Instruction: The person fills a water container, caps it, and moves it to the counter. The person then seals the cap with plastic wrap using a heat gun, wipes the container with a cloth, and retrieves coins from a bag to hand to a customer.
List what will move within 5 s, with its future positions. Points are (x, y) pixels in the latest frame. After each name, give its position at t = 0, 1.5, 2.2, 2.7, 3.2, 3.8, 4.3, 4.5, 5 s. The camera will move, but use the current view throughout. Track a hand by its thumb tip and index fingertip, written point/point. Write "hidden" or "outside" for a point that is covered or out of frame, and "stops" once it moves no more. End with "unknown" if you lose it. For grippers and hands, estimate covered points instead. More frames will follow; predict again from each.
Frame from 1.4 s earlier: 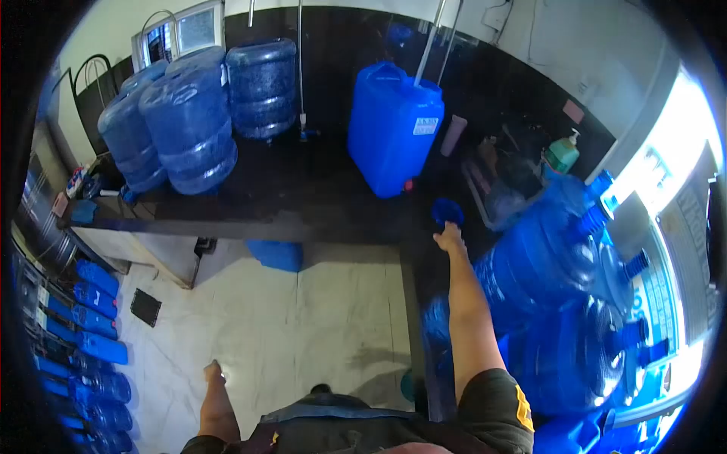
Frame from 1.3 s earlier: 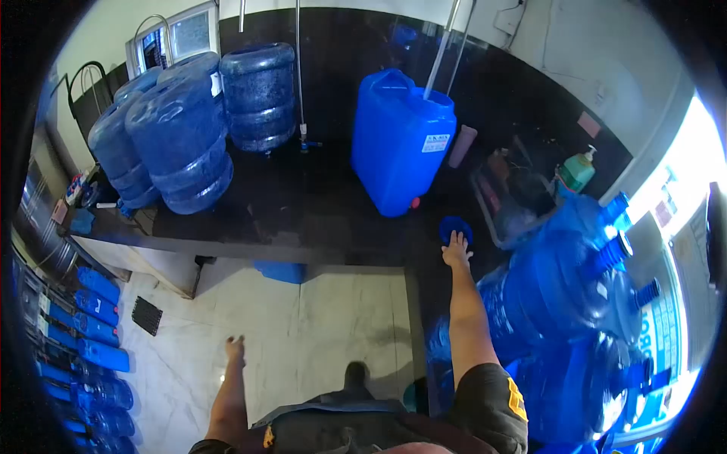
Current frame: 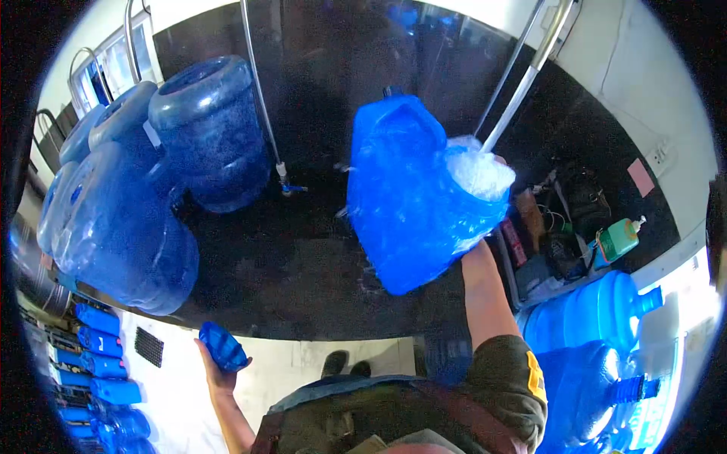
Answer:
wide blue screw cap: (224, 346) (239, 364) (256, 389) (250, 388) (271, 346) (425, 198) (447, 152) (472, 157) (483, 172)
left hand: (192, 340)/(218, 330) (252, 371)/(221, 348) (275, 401)/(247, 366) (268, 397)/(235, 364) (286, 372)/(262, 315) (434, 233)/(423, 149) (461, 177)/(455, 124) (493, 190)/(475, 135) (502, 205)/(498, 155)
right hand: (463, 208)/(469, 201) (455, 201)/(466, 191) (451, 203)/(465, 191) (451, 200)/(466, 188) (453, 197)/(470, 183) (450, 196)/(469, 181) (448, 196)/(468, 181) (449, 198)/(471, 184) (457, 279)/(470, 269)

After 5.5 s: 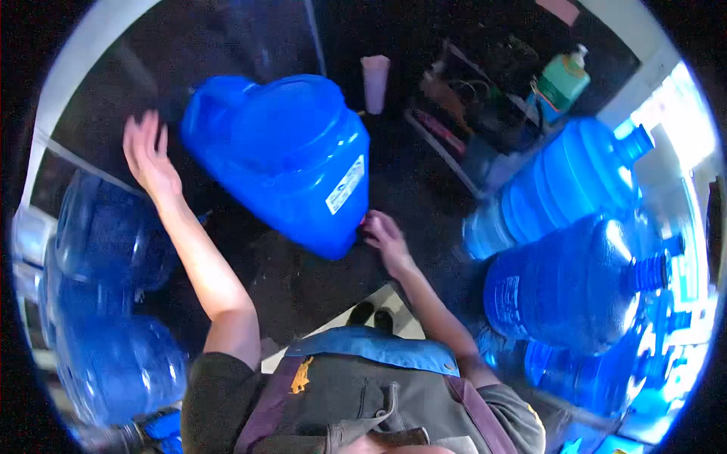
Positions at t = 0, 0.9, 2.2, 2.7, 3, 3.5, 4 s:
blue rectangular water container with white label: (290, 165) (363, 220) (561, 427) (584, 433) (596, 451) outside outside
wide blue screw cap: (290, 113) (373, 196) outside outside hidden hidden hidden
right hand: (374, 220)/(376, 210) (433, 272)/(423, 259) (545, 442)/(554, 433) (553, 452)/outside outside outside outside

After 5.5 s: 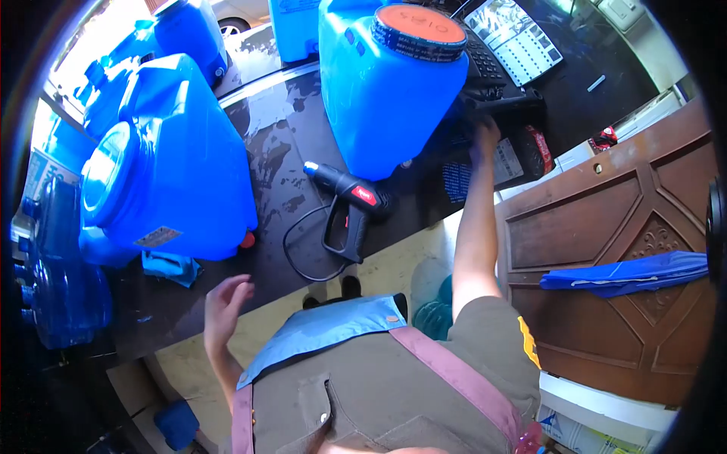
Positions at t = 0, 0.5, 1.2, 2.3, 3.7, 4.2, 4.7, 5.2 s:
black and red heat gun: (352, 202) (352, 202) (352, 202) (353, 201) (317, 246) (318, 243) (309, 242) (319, 200)
small blue plastic shrink seal: hidden (327, 210) (271, 262) (256, 238) (254, 239) (250, 239) (249, 240) hidden
left hand: (244, 285)/(247, 278) (320, 234)/(294, 185) (258, 266)/(262, 256) (241, 233)/(240, 239) (235, 226)/(232, 245) (237, 250)/(236, 241) (236, 257)/(238, 246) (193, 265)/(166, 267)
right hand: (473, 117)/(475, 110) (345, 211)/(348, 187) (275, 263)/(273, 253) (344, 225)/(372, 221) (324, 274)/(344, 258) (328, 268)/(344, 250) (321, 267)/(341, 243) (330, 225)/(354, 216)

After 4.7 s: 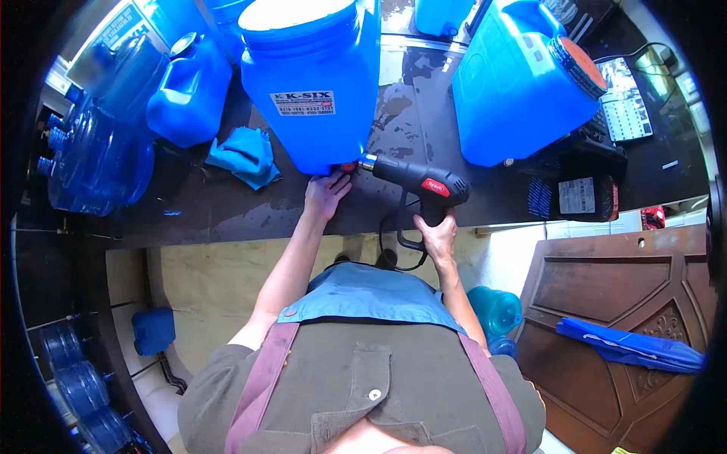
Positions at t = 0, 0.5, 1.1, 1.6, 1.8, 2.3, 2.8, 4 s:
blue rectangular water container with white label: (312, 82) (312, 82) (312, 82) (312, 82) (312, 82) (312, 82) (325, 67) (326, 68)
wide blue screw cap: (298, 14) (298, 14) (298, 14) (298, 14) (298, 14) (298, 14) (302, 14) (321, 4)
blue wiping cloth: (244, 157) (239, 151) (361, 181) outside (255, 23) (406, 38) outside (410, 38)
black and red heat gun: (426, 187) (439, 158) (424, 159) stops
left hand: (330, 177)/(333, 169) (277, 168)/(246, 158) (355, 230)/(344, 180) (320, 43)/(247, 20) (319, 45)/(257, 21) (322, 37)/(256, 10) (328, 39)/(264, 10) (360, 25)/(274, 3)
right hand: (417, 217)/(441, 203) (432, 184)/(453, 187) (381, 177)/(372, 169) (239, 13)/outside (219, 20)/(233, 5) (363, 76)/(367, 49) (353, 0)/outside (380, 83)/(380, 67)

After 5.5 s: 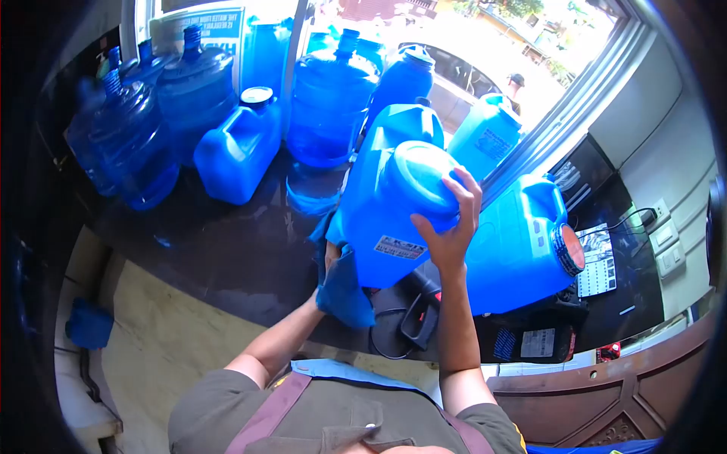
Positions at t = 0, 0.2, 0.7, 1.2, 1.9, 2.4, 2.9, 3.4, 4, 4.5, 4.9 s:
blue wiping cloth: (341, 278) (352, 200) (365, 175) (327, 195) (296, 263) stops
large blue printed shrink seal band: hidden hidden hidden hidden hidden hidden hidden hidden hidden (473, 321) (443, 322)
left hand: (346, 239)/(349, 223) (389, 158)/(399, 151) (378, 163)/(385, 145) (351, 165)/(364, 164) (417, 219)/(381, 148) (424, 207)/(403, 131) (427, 201)/(384, 122) (343, 198)/(322, 157) (303, 251)/(296, 200) (468, 346)/(473, 306) (439, 329)/(444, 285)
right hand: (408, 214)/(447, 178) (409, 213)/(446, 179) (407, 214)/(446, 179) (408, 213)/(448, 176) (437, 201)/(426, 136) (558, 297)/(557, 243) (521, 323)/(522, 322) (506, 308)/(508, 306) (534, 314)/(535, 312) (483, 315)/(497, 300) (453, 324)/(474, 304)

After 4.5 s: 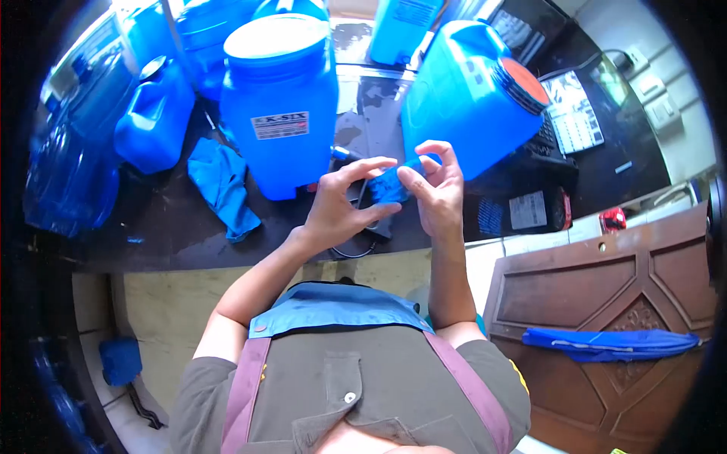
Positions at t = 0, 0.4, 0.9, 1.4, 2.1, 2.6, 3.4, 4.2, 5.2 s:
black and red heat gun: (369, 193) (369, 193) (369, 193) (369, 193) (369, 193) (369, 193) (369, 193) (369, 193) (383, 181)
large blue printed shrink seal band: (395, 182) (350, 192) (277, 133) (252, 165) (276, 39) (276, 42) (270, 47) (275, 49) (269, 50)
left hand: (399, 216)/(392, 163) (346, 201)/(331, 145) (239, 164)/(215, 68) (212, 170)/(195, 50) (241, 11)/outside (239, 6)/(229, 1) (245, 72)/(205, 27) (248, 76)/(233, 41) (271, 81)/(230, 37)
right hand: (403, 170)/(421, 149) (363, 191)/(388, 159) (351, 110)/(347, 77) (296, 183)/(290, 76) (327, 6)/outside (338, 0)/outside (382, 157)/(396, 142) (317, 45)/(323, 21) (373, 209)/(396, 210)

